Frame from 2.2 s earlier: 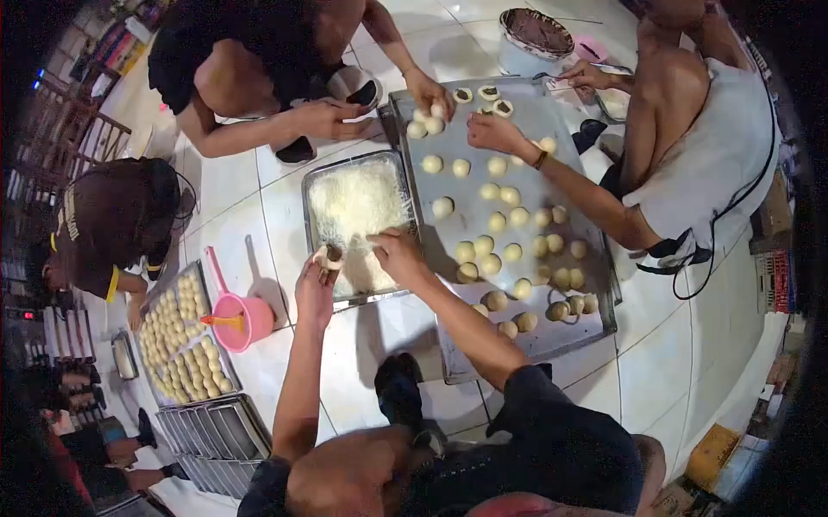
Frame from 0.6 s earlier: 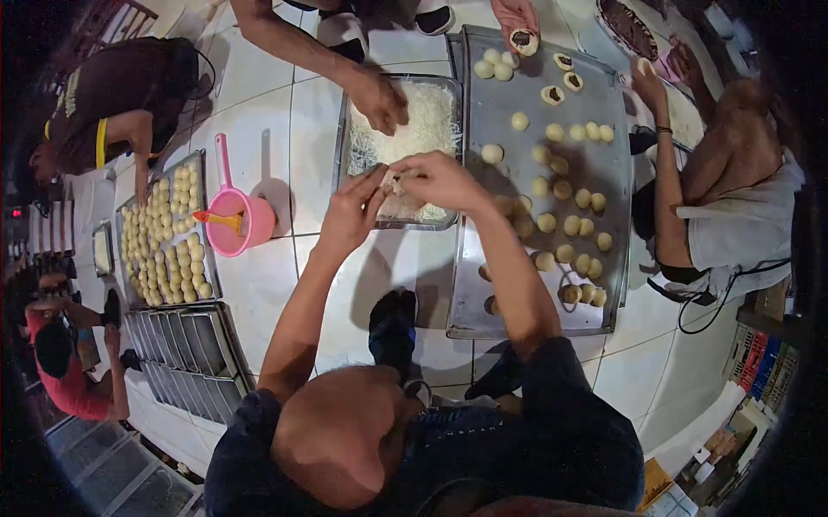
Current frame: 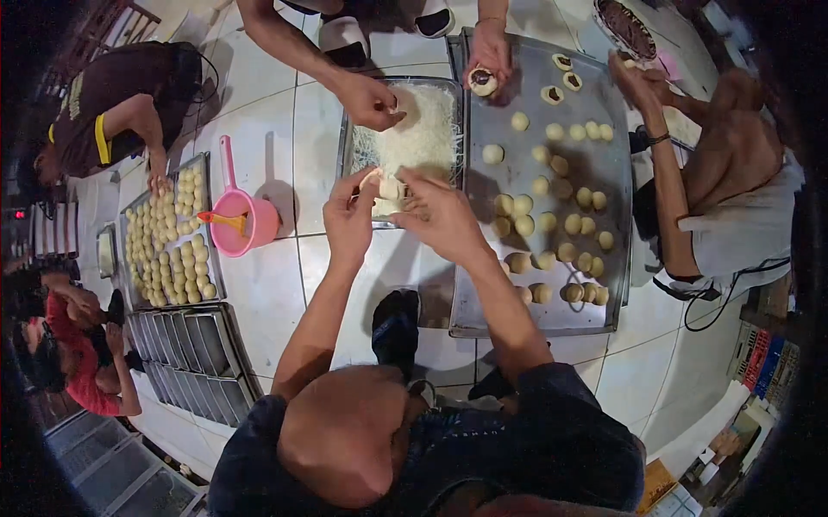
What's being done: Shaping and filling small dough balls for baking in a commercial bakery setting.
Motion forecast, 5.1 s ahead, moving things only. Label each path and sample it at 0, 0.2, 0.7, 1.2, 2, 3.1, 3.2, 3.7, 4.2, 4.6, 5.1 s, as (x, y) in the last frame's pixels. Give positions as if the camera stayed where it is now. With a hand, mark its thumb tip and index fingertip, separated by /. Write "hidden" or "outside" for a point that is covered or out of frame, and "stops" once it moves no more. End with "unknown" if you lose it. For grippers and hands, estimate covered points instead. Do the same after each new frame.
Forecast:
chocolate-filled dough piece: (388, 187) (389, 198) (405, 213) (391, 197) (399, 193) (434, 191) (470, 177) (514, 158) stops
chocolate-filled dough piece: hidden hidden hidden (487, 113) (487, 113) (487, 113) (487, 113) (487, 113) (487, 113) (485, 114) (438, 219)
left hand: (378, 189)/(377, 174) (379, 197)/(380, 173) (400, 215)/(377, 163) (385, 206)/(377, 177) (387, 203)/(384, 182) (393, 211)/(399, 202) (393, 210)/(401, 202) (408, 224)/(414, 219) (401, 226)/(408, 222) (396, 234)/(403, 231) (401, 210)/(426, 210)
right hand: (403, 206)/(400, 190) (406, 209)/(403, 189) (412, 215)/(409, 195) (412, 207)/(412, 192) (417, 208)/(419, 186) (436, 205)/(438, 179) (469, 187)/(474, 167) (516, 157)/(521, 152) (513, 130)/(512, 131) (495, 108)/(497, 109) (446, 195)/(436, 193)

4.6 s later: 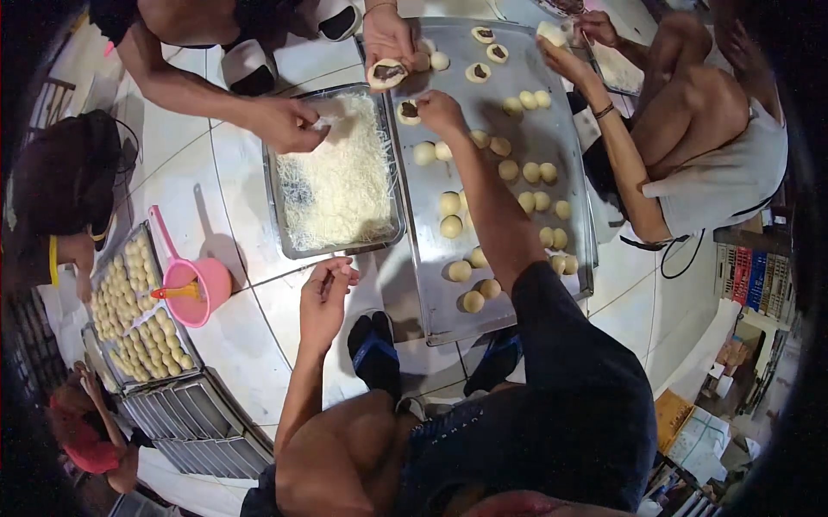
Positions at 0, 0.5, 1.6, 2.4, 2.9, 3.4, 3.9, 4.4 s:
chocolate-filled dough piece: (409, 111) (384, 244) (311, 230) (341, 221) (345, 221) (348, 226) (353, 239) (306, 236)
left hand: (345, 269)/(352, 263) (344, 243)/(370, 234) (298, 229)/(313, 217) (331, 218)/(347, 213) (329, 217)/(342, 211) (350, 250)/(334, 206) (350, 252)/(343, 235) (319, 239)/(319, 222)
right hand: (419, 101)/(421, 101) (386, 214)/(376, 213) (375, 203)/(369, 187) (362, 209)/(356, 198) (357, 214)/(350, 196) (352, 226)/(342, 216) (357, 240)/(349, 225) (337, 240)/(331, 227)

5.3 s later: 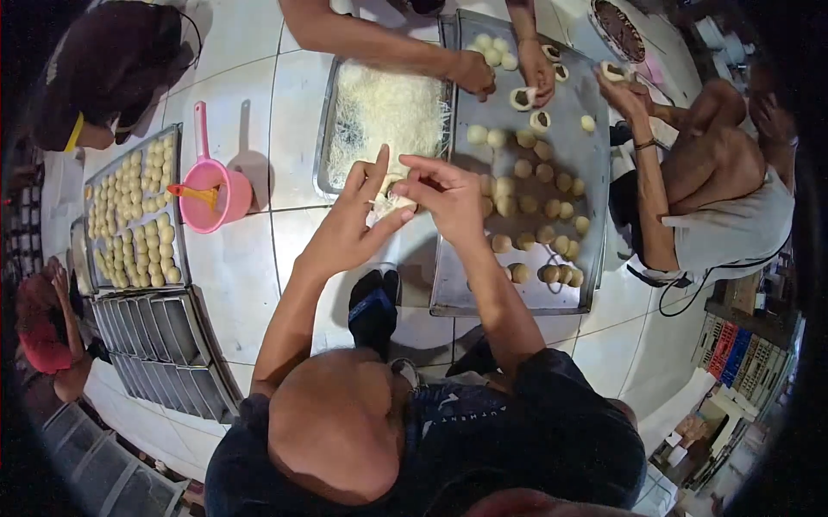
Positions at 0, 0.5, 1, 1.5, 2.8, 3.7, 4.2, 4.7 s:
chocolate-filled dough piece: (392, 198) (375, 177) (390, 179) (389, 177) (412, 195) (394, 203) (411, 174) (409, 174)
left hand: (400, 209)/(398, 161) (381, 188)/(375, 164) (382, 196)/(372, 165) (368, 192)/(362, 172) (400, 200)/(397, 162) (377, 172)/(390, 126) (400, 190)/(395, 158) (410, 186)/(409, 156)
right hand: (401, 192)/(399, 170) (388, 196)/(387, 170) (413, 184)/(409, 168) (419, 176)/(413, 169) (423, 202)/(418, 188) (405, 210)/(403, 184) (431, 185)/(431, 165) (431, 189)/(429, 169)

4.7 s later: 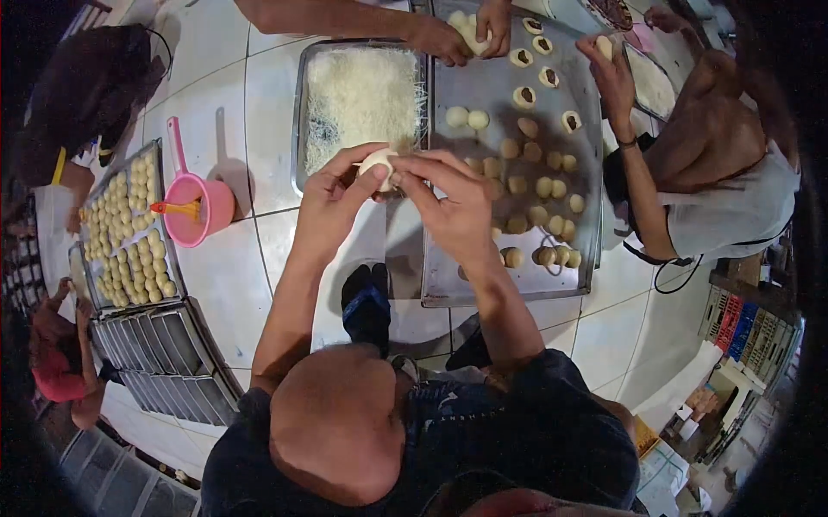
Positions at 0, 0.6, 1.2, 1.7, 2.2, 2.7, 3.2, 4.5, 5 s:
chocolate-filled dough piece: (379, 168) (389, 158) (387, 165) (413, 173) (467, 95) stops
chocolate-filled dough piece: (524, 96) (524, 96) (524, 96) (524, 96) (524, 96) (524, 96) (505, 73) (337, 159) (345, 154)
left hand: (382, 179)/(380, 147) (376, 179)/(371, 143) (367, 166)/(376, 146) (377, 162)/(393, 176) (377, 207)/(386, 215) (376, 211)/(383, 215) (378, 204)/(386, 212) (318, 163)/(327, 154) (330, 155)/(341, 149)
right hand: (404, 182)/(399, 160) (412, 173)/(408, 158) (401, 185)/(400, 168) (411, 196)/(408, 163) (461, 93)/(467, 88) (504, 111)/(515, 113) (534, 92)/(527, 83) (390, 166)/(398, 153) (396, 156)/(395, 141)

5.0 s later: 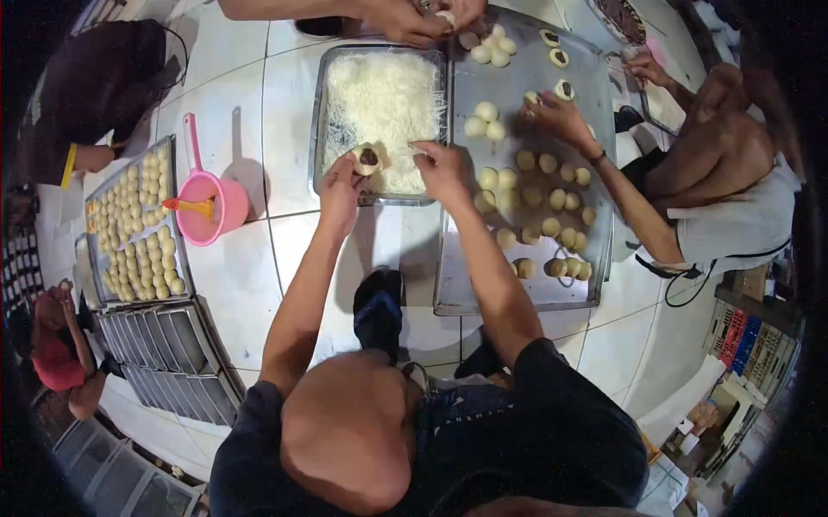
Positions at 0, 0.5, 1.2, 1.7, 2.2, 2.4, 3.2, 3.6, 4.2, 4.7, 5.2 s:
chocolate-filled dough piece: (366, 159) (392, 152) (357, 144) (384, 155) (389, 165) (390, 168) (384, 166) (397, 179) (406, 158) (391, 166) (370, 174)
left hand: (351, 160)/(362, 153) (378, 150)/(388, 146) (361, 150)/(360, 138) (375, 162)/(376, 140) (381, 192)/(375, 151) (385, 190)/(381, 158) (374, 167)/(379, 143) (391, 185)/(405, 152) (382, 177)/(377, 144) (365, 175)/(366, 147) (359, 184)/(355, 149)
right hand: (417, 164)/(416, 149) (408, 148)/(405, 135) (407, 147)/(407, 126) (392, 159)/(389, 138) (391, 162)/(390, 152) (397, 170)/(395, 157) (404, 188)/(402, 168) (408, 179)/(409, 143) (421, 169)/(418, 156) (411, 177)/(410, 160) (395, 190)/(388, 168)

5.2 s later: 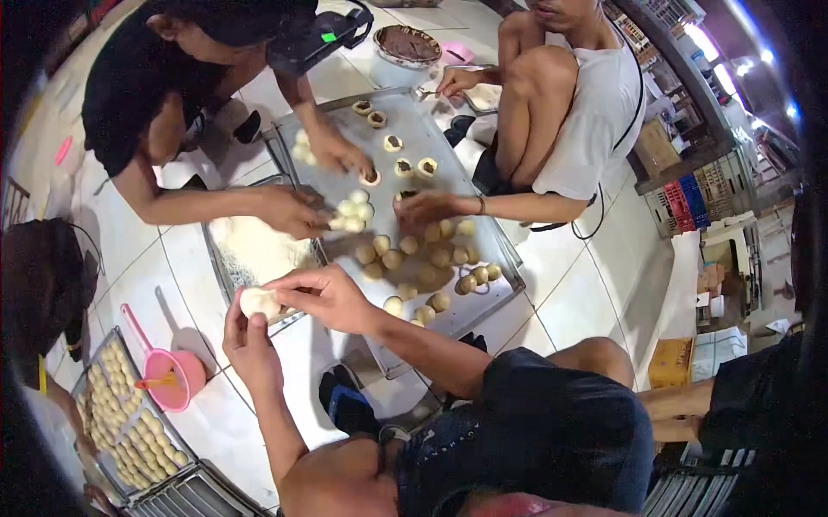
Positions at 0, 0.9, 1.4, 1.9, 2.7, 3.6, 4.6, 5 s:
chocolate-filled dough piece: (260, 304) (275, 288) (294, 297) (344, 213) (335, 222) stops
chocolate-filled dough piece: hidden hidden hidden hidden (432, 186) hidden (262, 335) (267, 312)
left hand: (259, 315)/(245, 291) (277, 308)/(255, 283) (286, 299)/(281, 290) (287, 294)/(294, 293) (291, 309)/(300, 314) (293, 320)/(300, 315) (253, 339)/(261, 328) (254, 319)/(262, 307)
right hand: (281, 306)/(270, 294) (291, 292)/(284, 277) (306, 295)/(301, 266) (340, 230)/(340, 211) (338, 245)/(340, 237) (403, 189)/(408, 186) (299, 289)/(297, 277) (305, 283)/(300, 274)

